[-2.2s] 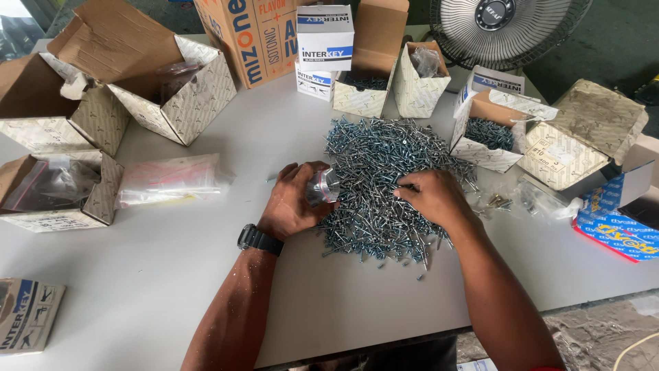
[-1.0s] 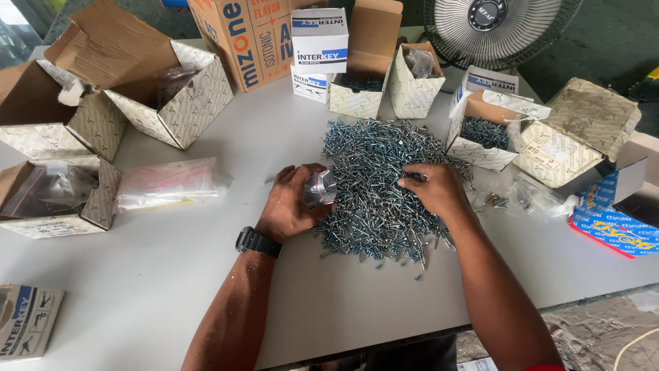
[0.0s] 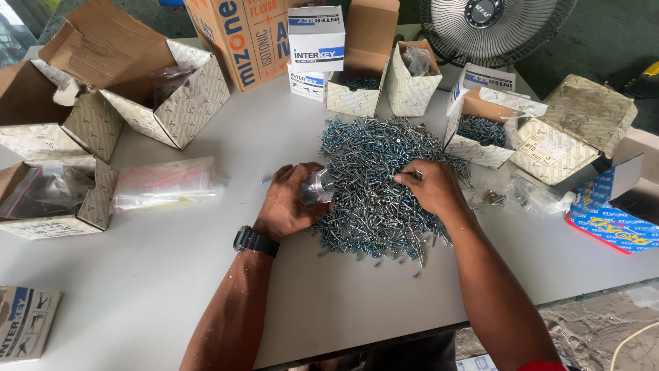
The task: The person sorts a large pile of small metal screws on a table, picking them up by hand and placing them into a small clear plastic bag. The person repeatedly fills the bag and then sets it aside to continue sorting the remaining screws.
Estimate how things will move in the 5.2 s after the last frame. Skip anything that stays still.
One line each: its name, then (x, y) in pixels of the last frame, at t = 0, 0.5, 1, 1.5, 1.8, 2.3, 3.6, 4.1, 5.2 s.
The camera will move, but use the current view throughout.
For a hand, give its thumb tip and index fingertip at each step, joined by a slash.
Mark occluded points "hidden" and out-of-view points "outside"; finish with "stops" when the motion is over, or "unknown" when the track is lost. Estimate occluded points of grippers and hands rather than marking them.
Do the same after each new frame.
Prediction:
handful of metal screws: hidden (442, 167) (422, 170) (403, 172) (433, 171) (431, 169) hidden hidden (362, 158)
right hand: (399, 180)/(402, 176) (445, 151)/(442, 149) (402, 174)/(401, 172) (407, 169)/(405, 172) (432, 157)/(428, 160) (434, 141)/(423, 161) (394, 175)/(397, 181) (388, 183)/(389, 184) (371, 131)/(354, 134)

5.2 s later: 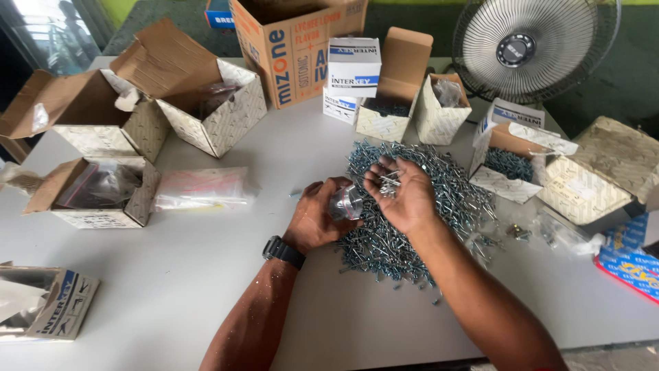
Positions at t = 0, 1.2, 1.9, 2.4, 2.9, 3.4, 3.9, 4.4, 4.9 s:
small clear plastic bag: (345, 203) (337, 194) (339, 195) (316, 183) (321, 184) (319, 184) (322, 187) (326, 190) (328, 190)
handful of metal screws: (389, 182) (355, 183) (352, 186) hidden hidden hidden hidden hidden hidden
handful of metal screws: hidden hidden hidden hidden (360, 211) (404, 191) hidden hidden hidden
left hand: (361, 222)/(351, 182) (356, 208)/(341, 178) (360, 209)/(345, 181) (343, 191)/(323, 171) (350, 194)/(329, 172) (346, 193)/(325, 174) (351, 198)/(329, 175) stops
right hand: (400, 158)/(384, 159) (372, 151)/(350, 149) (357, 158)/(335, 150) (359, 222)/(359, 200) (367, 212)/(366, 210) (406, 191)/(405, 188) (369, 230)/(387, 215) (393, 211)/(393, 211) (393, 225)/(399, 222)

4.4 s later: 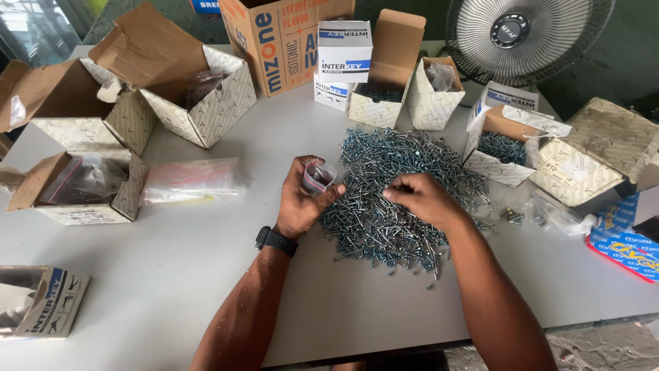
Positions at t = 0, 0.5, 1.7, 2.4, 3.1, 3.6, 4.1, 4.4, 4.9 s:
small clear plastic bag: (318, 177) (320, 178) (320, 179) (324, 181) (324, 181) (336, 187) stops
handful of metal screws: hidden hidden (394, 185) (378, 196) (401, 184) (368, 177) (347, 166) (344, 174) hidden
left hand: (344, 188)/(322, 166) (346, 187)/(325, 166) (346, 188)/(325, 167) (350, 192)/(330, 169) (350, 192)/(330, 170) (366, 204)/(347, 163) (362, 201)/(341, 167) stops
right hand: (386, 197)/(386, 197) (387, 210)/(393, 207) (400, 176)/(400, 175) (376, 202)/(376, 197) (400, 170)/(393, 175) (369, 172)/(364, 162) (353, 177)/(331, 161) (358, 180)/(337, 161) (335, 177)/(325, 154)

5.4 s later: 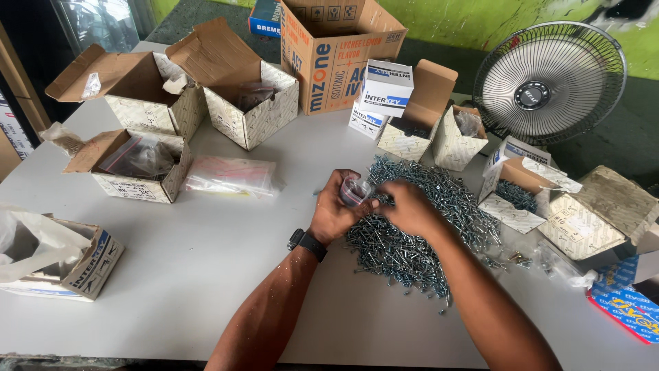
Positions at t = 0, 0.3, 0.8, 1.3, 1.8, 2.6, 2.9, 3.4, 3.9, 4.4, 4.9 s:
small clear plastic bag: (355, 191) (354, 191) (356, 192) (354, 193) (353, 194) (354, 194) (354, 194) (360, 198) (367, 202) (367, 201) (361, 196)
handful of metal screws: hidden hidden (418, 208) (428, 211) (435, 205) hidden hidden (428, 215) (405, 187) (382, 196) hidden
left hand: (380, 204)/(360, 179) (379, 202)/(360, 179) (381, 203)/(362, 181) (379, 206)/(362, 184) (376, 205)/(360, 183) (379, 207)/(361, 185) (378, 206)/(362, 185) (383, 213)/(366, 185) (387, 220)/(373, 187) (383, 216)/(371, 186) (383, 211)/(366, 184)
right hand: (374, 210)/(375, 197) (376, 221)/(373, 211) (412, 215)/(412, 204) (426, 213)/(424, 199) (437, 208)/(437, 195) (406, 224)/(404, 220) (419, 220)/(415, 216) (437, 202)/(423, 206) (423, 165)/(406, 163) (411, 159)/(387, 157) (396, 214)/(395, 195)

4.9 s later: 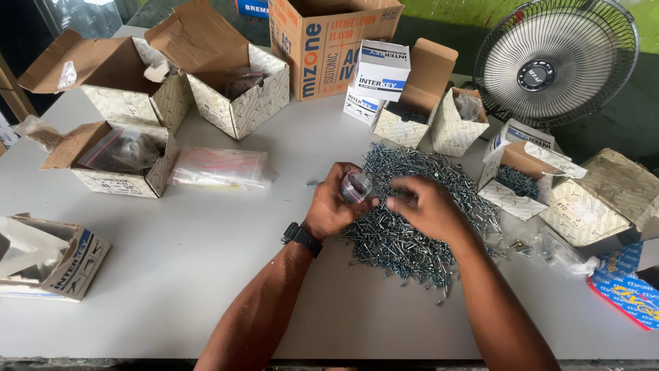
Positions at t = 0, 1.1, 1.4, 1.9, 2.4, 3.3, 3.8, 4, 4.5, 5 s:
handful of metal screws: hidden (425, 199) (434, 196) (433, 197) (431, 199) (443, 198) hidden hidden hidden hidden
right hand: (392, 204)/(391, 185) (419, 203)/(423, 194) (438, 195)/(437, 184) (400, 215)/(409, 207) (429, 198)/(429, 204) (455, 191)/(439, 188) (413, 213)/(415, 215) (422, 206)/(422, 215) (398, 214)/(405, 204) (417, 207)/(418, 211)

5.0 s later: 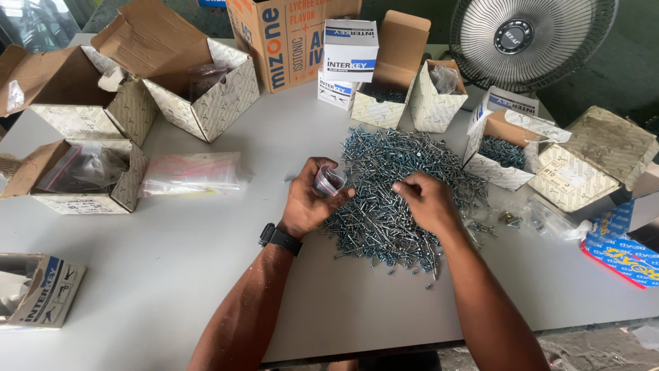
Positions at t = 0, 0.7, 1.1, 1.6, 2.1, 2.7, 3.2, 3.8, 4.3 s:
handful of metal screws: hidden hidden (419, 182) (376, 159) (353, 165) hidden hidden hidden hidden
right hand: (400, 190)/(402, 194) (386, 195)/(389, 191) (419, 174)/(412, 173) (385, 139)/(371, 133) (360, 142)/(351, 134) (374, 139)/(348, 130) (374, 200)/(371, 185) (400, 178)/(395, 170) (418, 164)/(403, 165)

